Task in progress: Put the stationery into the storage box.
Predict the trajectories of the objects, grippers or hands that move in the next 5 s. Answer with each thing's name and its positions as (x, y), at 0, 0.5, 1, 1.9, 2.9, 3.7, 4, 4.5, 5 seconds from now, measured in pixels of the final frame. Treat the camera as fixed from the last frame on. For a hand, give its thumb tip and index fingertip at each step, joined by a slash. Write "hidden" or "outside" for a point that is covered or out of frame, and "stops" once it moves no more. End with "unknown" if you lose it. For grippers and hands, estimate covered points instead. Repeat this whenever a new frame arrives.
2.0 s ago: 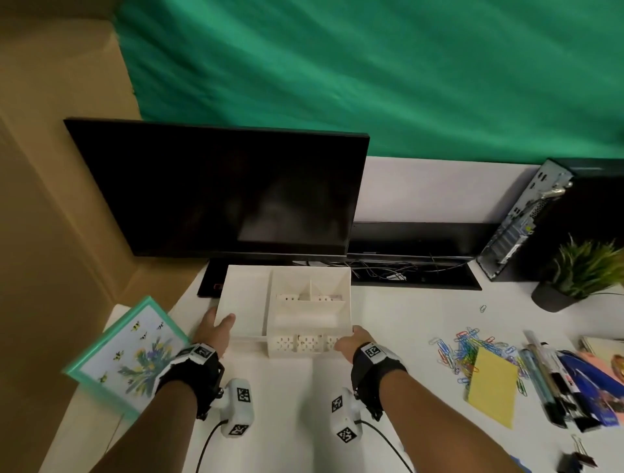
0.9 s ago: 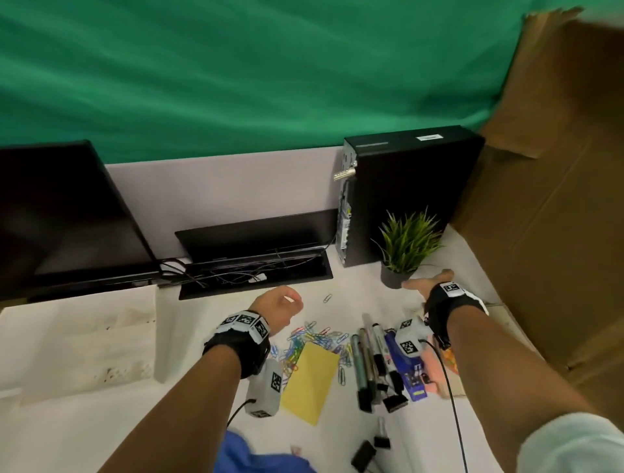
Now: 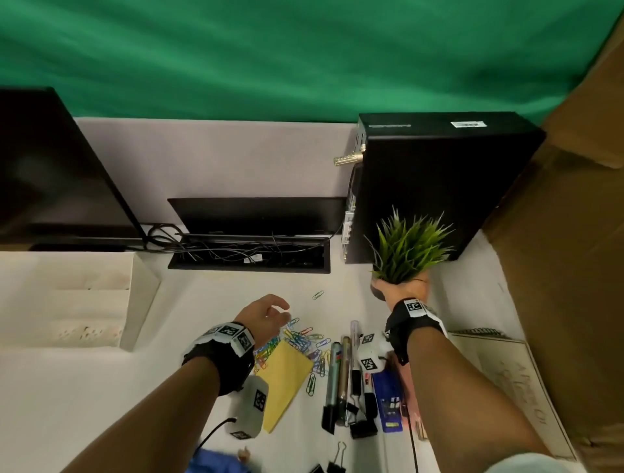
small potted grass plant: (406, 254) (259, 271) (168, 283) stops
green marker: (331, 385) (331, 385) (331, 385) (331, 385) (336, 360) (167, 339) (92, 346) (68, 314) (61, 316)
white marker with red label and black cap: (369, 392) (369, 392) (369, 392) (369, 392) (349, 344) (235, 343) (166, 353) (91, 327) (73, 305)
left hand: (288, 312)/(288, 310) (239, 304)/(230, 286) (159, 322)/(160, 302) (262, 384)/(253, 392) (335, 389)/(319, 361) (172, 342)/(176, 360) (89, 341)/(102, 343) (89, 316)/(91, 316) (65, 346)/(59, 346)
right hand: (374, 282)/(394, 267) (235, 311)/(260, 285) (163, 314)/(176, 289) (339, 354)/(346, 359) (351, 363)/(362, 352) (222, 353)/(239, 361) (160, 368)/(175, 362) (88, 340)/(101, 331) (94, 324)/(78, 293)

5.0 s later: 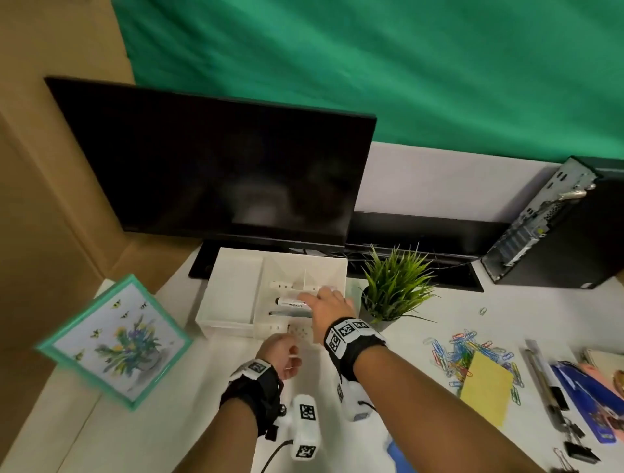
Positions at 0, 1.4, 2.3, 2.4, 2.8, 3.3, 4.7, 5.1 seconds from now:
gold-brown pen: (542, 385) (542, 385) (542, 370) (537, 365) (506, 351) (352, 352) hidden (305, 302)
pale lilac pen with black cap: (547, 373) (547, 373) (579, 353) (582, 356) (528, 339) (404, 331) (293, 300) (301, 311)
left hand: (295, 342)/(298, 341) (531, 396)/(524, 398) (540, 391)/(525, 388) (537, 390)/(525, 390) (506, 383)/(503, 387) (359, 373)/(361, 392) (282, 353)/(284, 359) (294, 360)/(294, 371)
right hand: (323, 323)/(298, 293) (571, 376)/(556, 362) (591, 367)/(591, 376) (591, 368)/(593, 379) (532, 350)/(534, 362) (411, 343)/(409, 354) (322, 313)/(304, 289) (328, 330)/(325, 330)

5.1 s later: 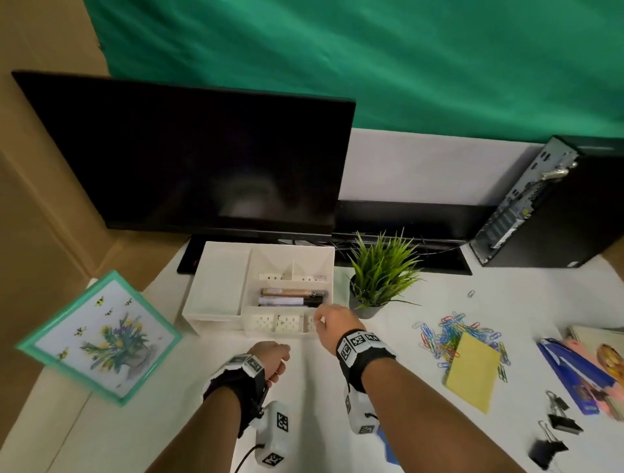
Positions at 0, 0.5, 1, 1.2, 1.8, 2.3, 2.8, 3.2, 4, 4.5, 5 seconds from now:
yellow sticky note pad: (473, 371) (473, 371) (472, 364) (472, 365) (467, 339) (303, 370) (214, 376) (227, 344) (225, 327) stops
left hand: (285, 349)/(285, 360) (377, 370)/(375, 382) (450, 374)/(449, 370) (456, 384)/(451, 367) (454, 350)/(459, 364) (280, 373)/(288, 387) (191, 385)/(197, 391) (208, 348)/(209, 345) (237, 357)/(246, 354) (340, 369)/(336, 382) (433, 373)/(419, 374)
right hand: (318, 318)/(315, 318) (432, 350)/(437, 350) (459, 377)/(502, 354) (472, 386)/(502, 368) (474, 341)/(469, 342) (346, 356)/(347, 364) (323, 321)/(322, 313) (329, 335)/(319, 334) (329, 342)/(316, 333) (386, 367)/(371, 349) (508, 360)/(522, 348)

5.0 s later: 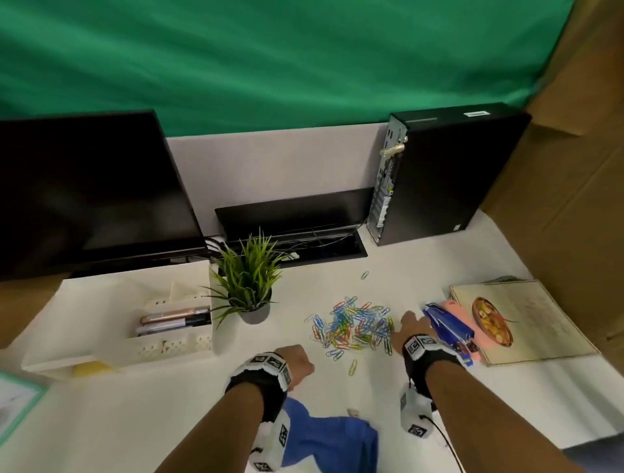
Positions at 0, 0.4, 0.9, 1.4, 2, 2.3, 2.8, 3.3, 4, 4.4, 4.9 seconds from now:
small bunch of paper clips: hidden hidden hidden hidden hidden hidden (408, 352) hidden hidden (392, 339) (382, 340)
left hand: (311, 364)/(305, 367) (332, 352)/(316, 321) (333, 337)/(338, 330) (326, 345)/(328, 326) (341, 350)/(330, 347) (344, 344)/(335, 352) (324, 346)/(330, 341) (353, 367)/(343, 357) (331, 342)/(329, 347) (340, 361)/(335, 355) (343, 360)/(329, 354)
right hand: (392, 331)/(408, 317) (359, 332)/(369, 314) (380, 329)/(371, 331) (399, 332)/(376, 321) (380, 335)/(388, 341) (396, 351)/(397, 347) (413, 343)/(413, 337) (391, 352)/(398, 357) (384, 337)/(392, 337) (403, 335)/(404, 326) (371, 338)/(383, 346)

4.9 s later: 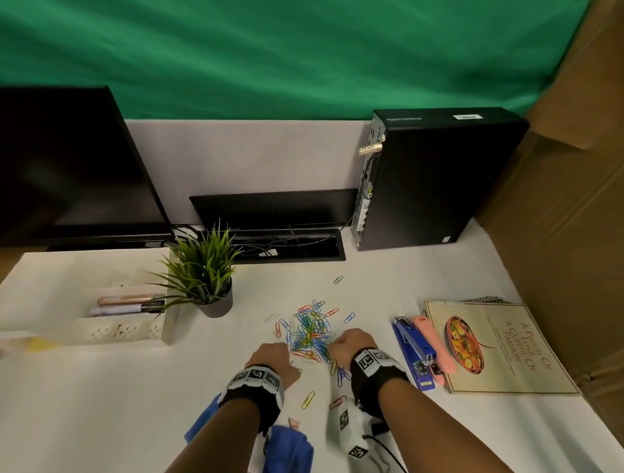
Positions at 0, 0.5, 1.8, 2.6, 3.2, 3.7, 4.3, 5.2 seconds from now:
pile of colored paper clips: (311, 334) (298, 327) (298, 327) (298, 327) (298, 327) (310, 322) (313, 338) (314, 334)
small bunch of paper clips: (342, 350) (331, 350) (171, 284) (159, 281) stops
left hand: (294, 367)/(283, 358) (224, 347)/(224, 349) (121, 269)/(133, 261) (138, 318)/(133, 328) (227, 365)/(225, 375) (293, 357)/(306, 333) (295, 347)/(291, 345) (297, 354)/(311, 352)
right hand: (328, 347)/(339, 357) (321, 344)/(318, 336) (142, 270)/(126, 274) (130, 300)/(119, 292) (290, 345)/(301, 336) (324, 345)/(320, 340) (339, 329)/(342, 344) (334, 364)/(338, 357)

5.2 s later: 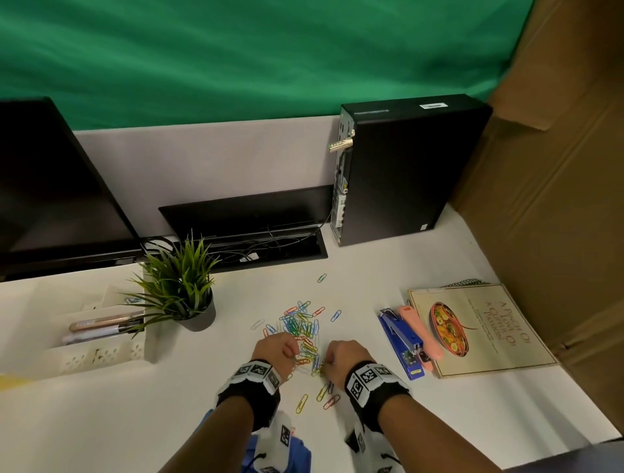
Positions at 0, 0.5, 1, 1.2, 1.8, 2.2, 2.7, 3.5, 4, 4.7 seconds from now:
pile of colored paper clips: (302, 336) (292, 333) (292, 333) (292, 333) (292, 333) (292, 333) (292, 333) (292, 333) (297, 345) (296, 364)
small bunch of paper clips: (339, 364) (338, 369) (281, 386) (260, 369) (197, 319) (155, 286) (133, 300) stops
left hand: (286, 359)/(300, 355) (276, 361)/(277, 359) (222, 388)/(214, 400) (165, 381)/(158, 391) (108, 291)/(123, 280) (94, 302)/(104, 286) (108, 335)/(105, 345) (235, 363)/(232, 372) (269, 353)/(258, 315) (266, 372)/(284, 354)
right hand: (325, 364)/(328, 357) (338, 369)/(340, 362) (270, 378)/(263, 388) (204, 370)/(209, 392) (109, 337)/(96, 353) (109, 280)/(103, 281) (86, 274)/(89, 276) (303, 328)/(306, 339) (301, 305)/(301, 285) (314, 357)/(311, 343)

